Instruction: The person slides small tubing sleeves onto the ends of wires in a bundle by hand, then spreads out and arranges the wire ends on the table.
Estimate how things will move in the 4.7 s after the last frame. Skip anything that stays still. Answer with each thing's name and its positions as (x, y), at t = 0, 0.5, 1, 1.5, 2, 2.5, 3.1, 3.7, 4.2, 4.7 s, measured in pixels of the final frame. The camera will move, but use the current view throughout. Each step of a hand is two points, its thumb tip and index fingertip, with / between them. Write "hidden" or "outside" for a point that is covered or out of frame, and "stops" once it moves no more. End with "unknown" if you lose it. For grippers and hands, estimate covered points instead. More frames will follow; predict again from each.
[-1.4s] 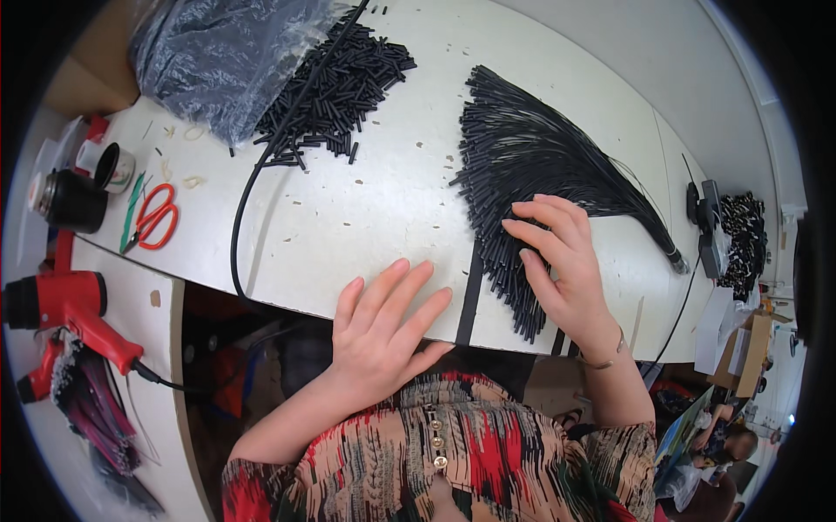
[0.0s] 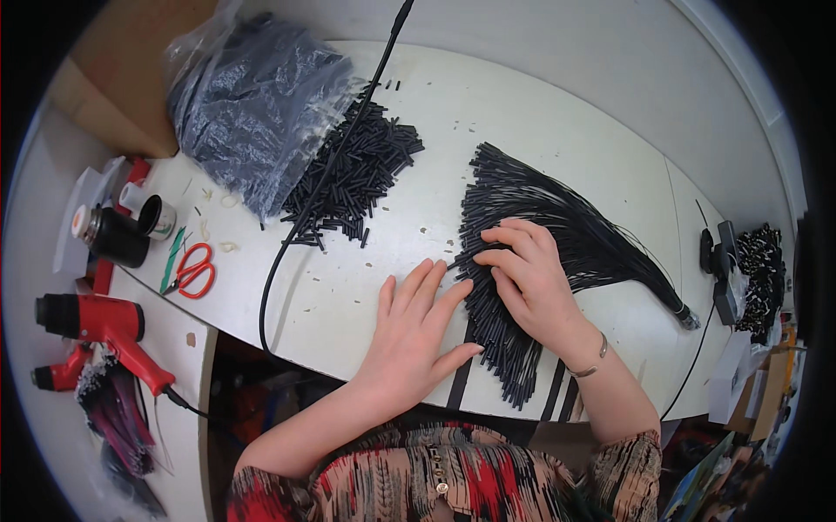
right hand: (500, 272)/(488, 258) (497, 274)/(488, 261) (498, 273)/(487, 259) (501, 276)/(489, 265) (499, 276)/(488, 262) (501, 276)/(488, 263) (499, 273)/(491, 261) (485, 259)/(488, 250) (487, 258)/(490, 249) (701, 475)/(667, 467)

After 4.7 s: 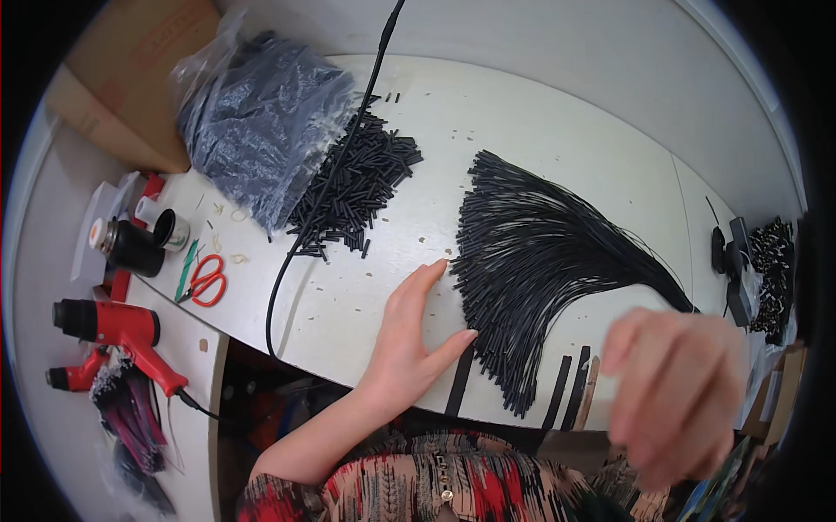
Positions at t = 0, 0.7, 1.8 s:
left hand: (460, 334)/(434, 264) (458, 340)/(432, 272) (467, 285)/(457, 219)

